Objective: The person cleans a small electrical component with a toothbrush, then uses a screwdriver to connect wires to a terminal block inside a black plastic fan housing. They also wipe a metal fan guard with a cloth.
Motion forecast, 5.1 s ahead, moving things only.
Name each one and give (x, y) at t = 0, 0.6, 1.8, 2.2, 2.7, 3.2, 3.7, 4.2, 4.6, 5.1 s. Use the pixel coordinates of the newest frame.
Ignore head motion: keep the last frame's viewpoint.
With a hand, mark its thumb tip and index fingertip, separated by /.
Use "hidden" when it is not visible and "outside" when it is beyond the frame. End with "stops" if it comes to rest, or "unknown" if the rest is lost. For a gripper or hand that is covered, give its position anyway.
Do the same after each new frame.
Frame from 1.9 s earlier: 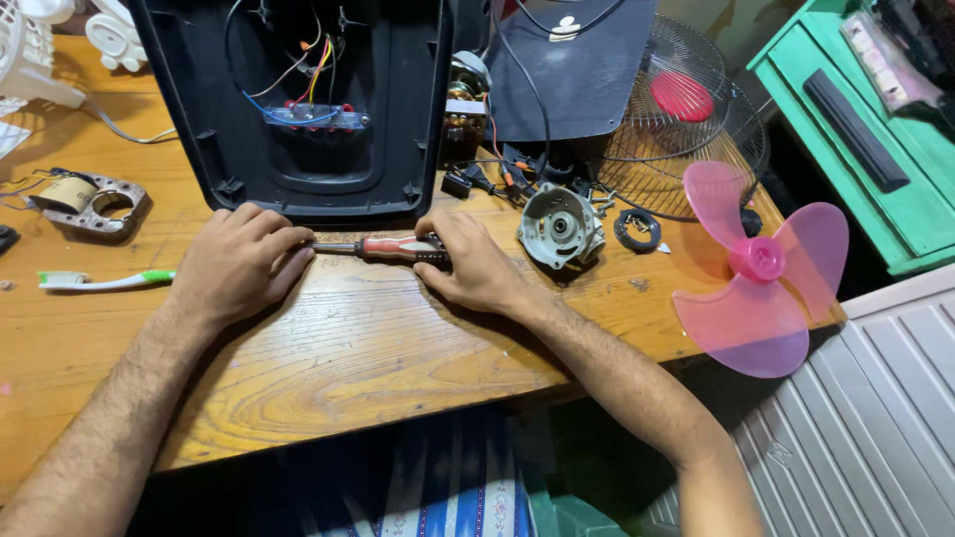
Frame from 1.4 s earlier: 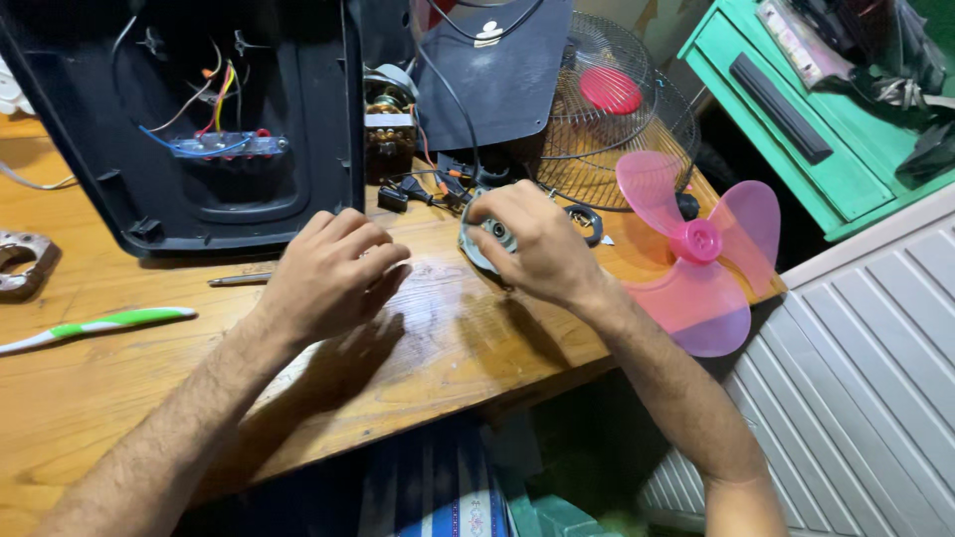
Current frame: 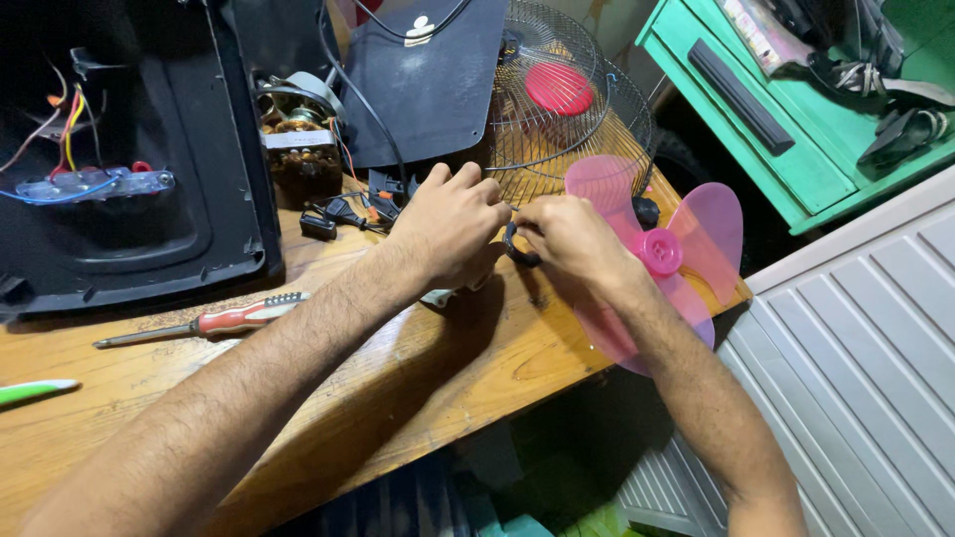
black plastic fan housing: (104, 142) (104, 142) (104, 142) (126, 127) (129, 134) (150, 134) (83, 144) stops
small metal screw: hidden (456, 218) (156, 257) hidden hidden hidden (46, 203) (36, 213) (21, 216) (10, 225)
left hand: (500, 256)/(489, 224) (442, 228)/(434, 219) (134, 271)/(120, 266) (87, 226)/(55, 213) (96, 227)/(68, 222) (92, 230)/(70, 226) outside (1, 248)/outside outside (11, 236)/(26, 228)
right hand: (521, 228)/(519, 224) (474, 221)/(464, 213) (179, 265)/(173, 242) (124, 243)/(119, 223) (81, 235)/(68, 224) (104, 227)/(101, 223) (67, 197)/(57, 189) (83, 206)/(83, 184) (70, 204)/(61, 184) (29, 240)/outside

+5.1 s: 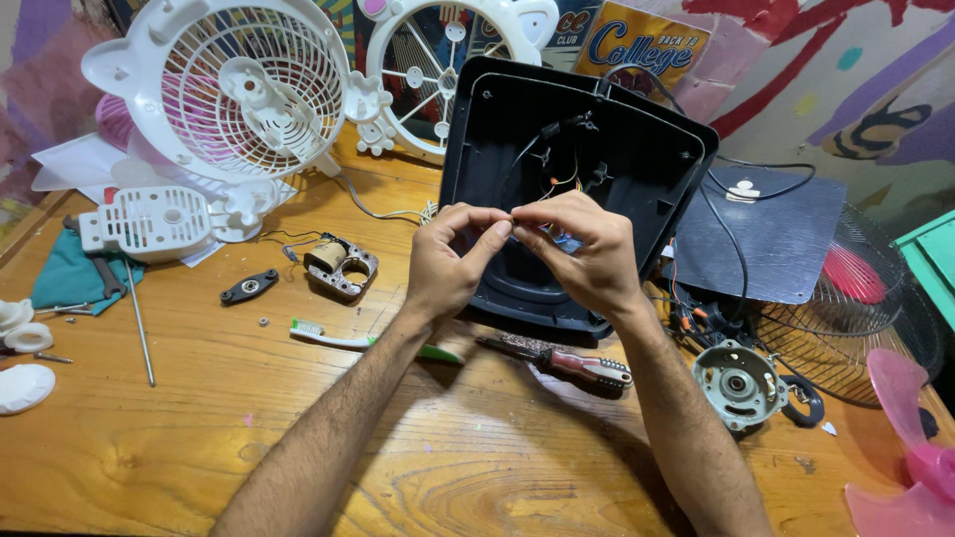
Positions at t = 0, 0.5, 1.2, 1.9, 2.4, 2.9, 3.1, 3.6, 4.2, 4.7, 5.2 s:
left hand: (506, 227)/(508, 224) (484, 257)/(505, 214) (483, 260)/(504, 207) (482, 256)/(501, 209) (479, 253)/(499, 209) (482, 257)/(501, 208) (480, 257)/(499, 209) (483, 255)/(497, 211) stops
right hand: (518, 235)/(519, 214) (521, 244)/(519, 226) (505, 241)/(508, 231) stops

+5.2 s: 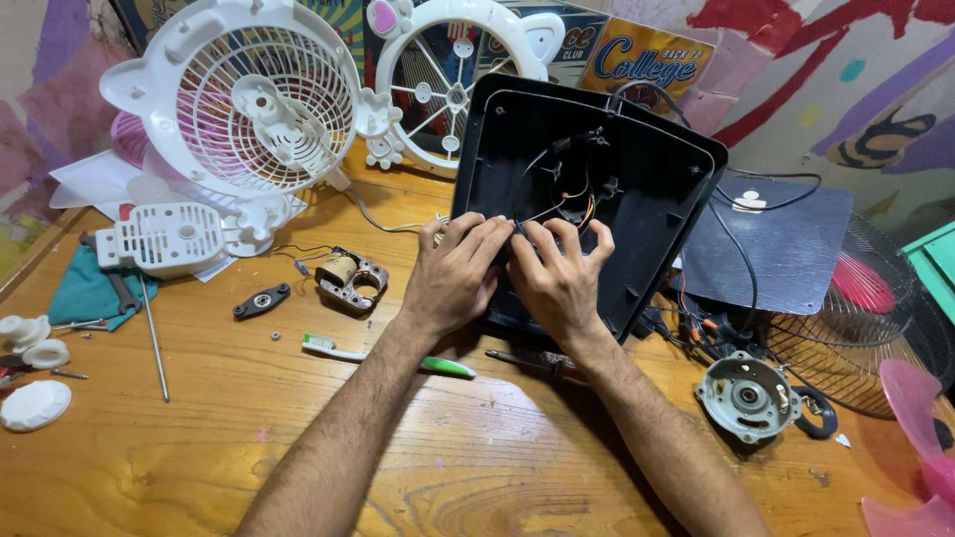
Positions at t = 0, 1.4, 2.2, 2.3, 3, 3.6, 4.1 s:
red and white handled screwdriver: (552, 364) (552, 364) (551, 370) (552, 365) (575, 337) (575, 275) (559, 279)
black plastic fan housing: (583, 203) (583, 206) (570, 211) (570, 210) (567, 208) (565, 202) (562, 201)
left hand: (496, 269)/(508, 224) (497, 271)/(509, 225) (498, 266)/(503, 247) (498, 265)/(501, 252) (491, 263)/(496, 237) (497, 272)/(501, 232) (500, 273)/(500, 230)
right hand: (515, 249)/(519, 236) (519, 241)/(527, 236) (561, 356)/(564, 329) (566, 373)/(576, 346) (607, 351)/(611, 322) (594, 302)/(610, 278) (582, 300)/(565, 275)

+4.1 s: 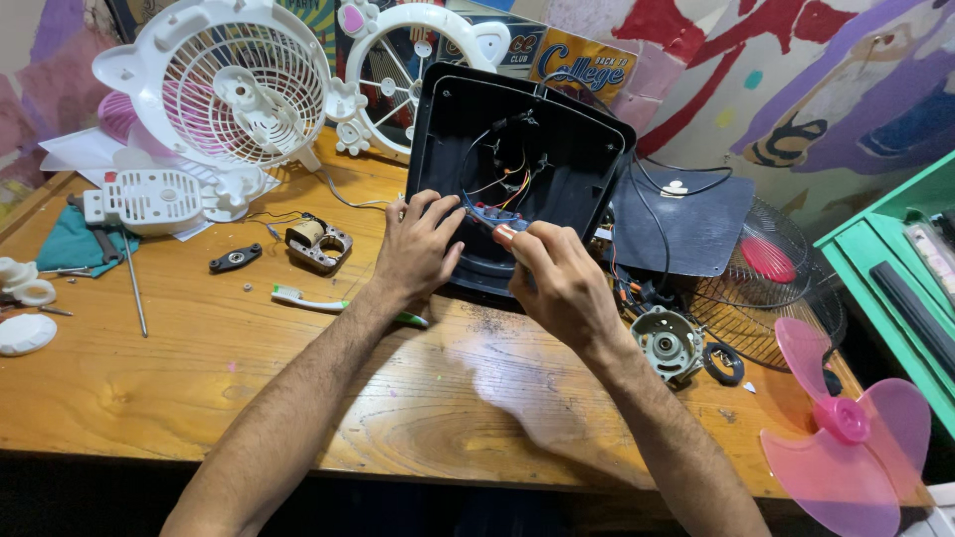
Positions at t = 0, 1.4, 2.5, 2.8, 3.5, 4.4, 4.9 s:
red and white handled screwdriver: (503, 234) (453, 218) (442, 232) (437, 229) (448, 230) (446, 224) (457, 228)
left hand: (459, 247)/(459, 209) (457, 253)/(463, 228) (452, 260)/(424, 218) (438, 251)/(420, 221) (417, 275)/(453, 248) (441, 248)/(443, 233) (439, 276)/(432, 270)
right hand: (524, 255)/(507, 231) (457, 236)/(445, 220) (410, 244)/(456, 215) (434, 260)/(450, 202) (456, 241)/(446, 201) (465, 230)/(459, 198) (458, 251)/(442, 211)

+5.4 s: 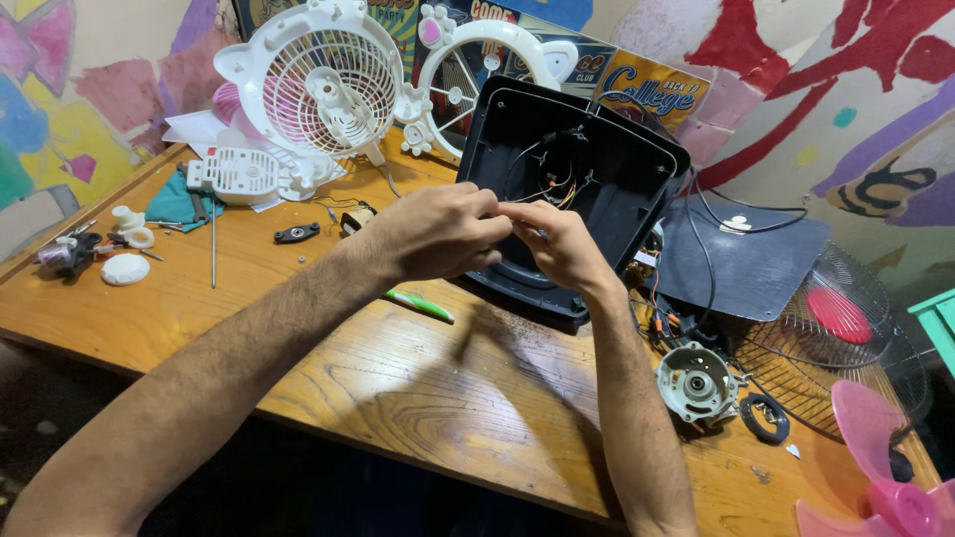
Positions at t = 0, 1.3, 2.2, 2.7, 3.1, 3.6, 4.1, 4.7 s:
red and white handled screwdriver: hidden (486, 214) (493, 215) (490, 218) (488, 220) (485, 222) (494, 221) (499, 234)
left hand: (497, 258)/(492, 232) (501, 213)/(473, 208) (505, 219)/(481, 213) (488, 234)/(500, 226) (475, 256)/(480, 243) (501, 245)/(471, 213) (482, 246)/(493, 235) (509, 271)/(515, 208)
right hand: (512, 227)/(496, 206) (516, 234)/(513, 210) (516, 233)/(514, 209) (515, 230)/(513, 206) (493, 248)/(489, 221) (497, 230)/(487, 204) (524, 227)/(516, 191) (498, 238)/(496, 221)

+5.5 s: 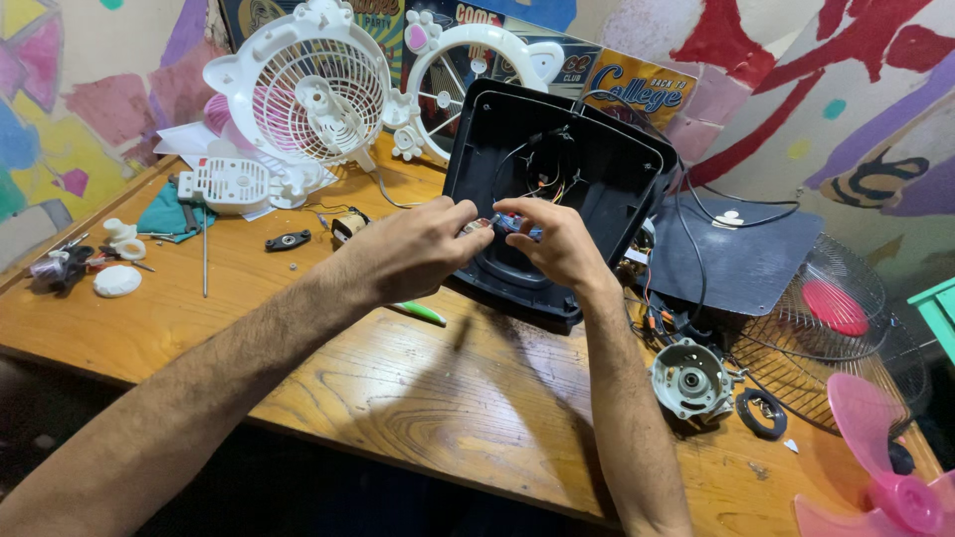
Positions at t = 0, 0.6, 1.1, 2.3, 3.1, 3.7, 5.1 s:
red and white handled screwdriver: (479, 225) (466, 229) (455, 231) (398, 286) (399, 289) (406, 294) (411, 295)
left hand: (460, 246)/(479, 233) (445, 273)/(441, 264) (436, 241)/(443, 249) (331, 308)/(322, 283) (328, 303)/(332, 290) (364, 299)/(358, 279) (496, 218)/(501, 204)
right hand: (504, 242)/(495, 204) (492, 242)/(484, 217) (482, 254)/(463, 228) (407, 301)/(414, 281) (411, 303)/(416, 284) (419, 308)/(423, 290) (544, 219)/(553, 211)

